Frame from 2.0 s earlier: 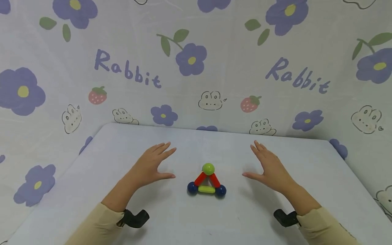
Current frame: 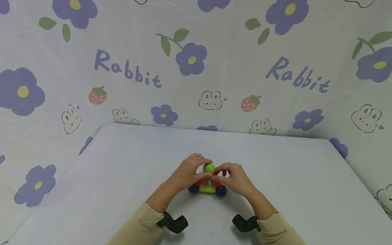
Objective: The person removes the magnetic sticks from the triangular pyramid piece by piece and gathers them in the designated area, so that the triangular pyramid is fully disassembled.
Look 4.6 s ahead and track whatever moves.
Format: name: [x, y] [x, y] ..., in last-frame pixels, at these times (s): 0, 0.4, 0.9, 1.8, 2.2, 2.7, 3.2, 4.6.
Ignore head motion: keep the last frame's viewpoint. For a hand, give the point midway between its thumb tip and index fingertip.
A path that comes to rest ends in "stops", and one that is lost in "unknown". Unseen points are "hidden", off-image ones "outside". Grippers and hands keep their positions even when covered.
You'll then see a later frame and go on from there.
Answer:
green magnetic ball: [209, 169] [208, 168] [201, 165] [185, 166] [182, 169] [181, 172] [182, 178] [183, 180]
red magnetic stick: [200, 182] [199, 181] [199, 179] [191, 178] [191, 180] [192, 182] [193, 186] [195, 187]
red magnetic stick: hidden hidden hidden [194, 167] [193, 169] [193, 171] [194, 174] [196, 175]
left hand: [214, 165] [212, 164] [206, 161] [190, 162] [188, 165] [187, 168] [188, 174] [189, 176]
right hand: [214, 171] [212, 170] [215, 169] [230, 165] [235, 165] [241, 171] stops

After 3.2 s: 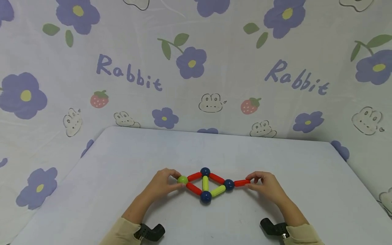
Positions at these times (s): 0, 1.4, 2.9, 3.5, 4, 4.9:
right hand: [245, 177] [243, 174] [203, 177] [196, 182] [195, 182] [195, 185]

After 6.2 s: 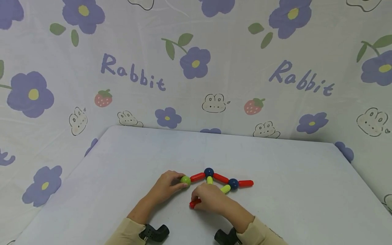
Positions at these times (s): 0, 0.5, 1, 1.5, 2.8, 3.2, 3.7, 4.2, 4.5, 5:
green magnetic ball: [186, 180] [186, 180] [186, 180] [185, 180] [180, 177] [179, 177] [178, 175] [177, 174] [175, 169] [174, 151]
left hand: [191, 176] [192, 176] [191, 176] [191, 176] [186, 172] [185, 173] [183, 171] [182, 170] [181, 164] [180, 148]
right hand: [197, 198] [195, 190] [195, 171] [195, 174] [198, 174] [202, 173] [212, 169] [215, 173] [214, 188] [214, 192]

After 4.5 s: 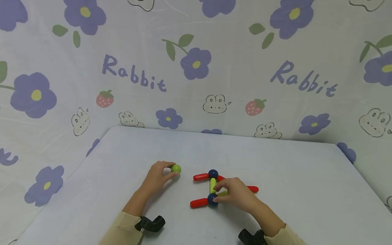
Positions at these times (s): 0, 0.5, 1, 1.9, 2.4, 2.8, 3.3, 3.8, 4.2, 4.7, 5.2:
green magnetic ball: [176, 169] [174, 151] stops
left hand: [182, 165] [181, 149] [179, 148] [180, 149] [190, 170] [200, 193] stops

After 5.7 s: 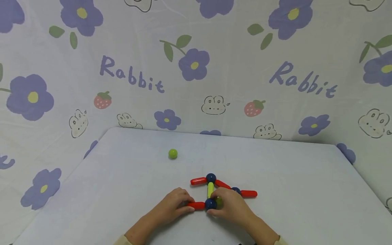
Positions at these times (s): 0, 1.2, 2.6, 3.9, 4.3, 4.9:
red magnetic stick: [195, 206] [163, 180] [141, 165] stops
left hand: [198, 199] [169, 176] [148, 161] [153, 154] [184, 158] [207, 169]
right hand: [210, 198] [214, 195] [217, 181] [215, 171] stops

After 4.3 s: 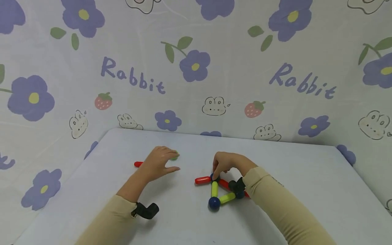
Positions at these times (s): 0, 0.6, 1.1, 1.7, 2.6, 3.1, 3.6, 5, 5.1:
red magnetic stick: [203, 180] [203, 180] [204, 180] [203, 179] [203, 179] [203, 179] [190, 177] [142, 173] [141, 172]
magnetic stick and ball pyramid frame: [223, 191] [223, 191] [223, 191] [223, 192] [224, 194] [225, 194] [232, 193] stops
left hand: [184, 159] [207, 170] [212, 174] [210, 174] [209, 175] [209, 176] [197, 172] [152, 169] [152, 168]

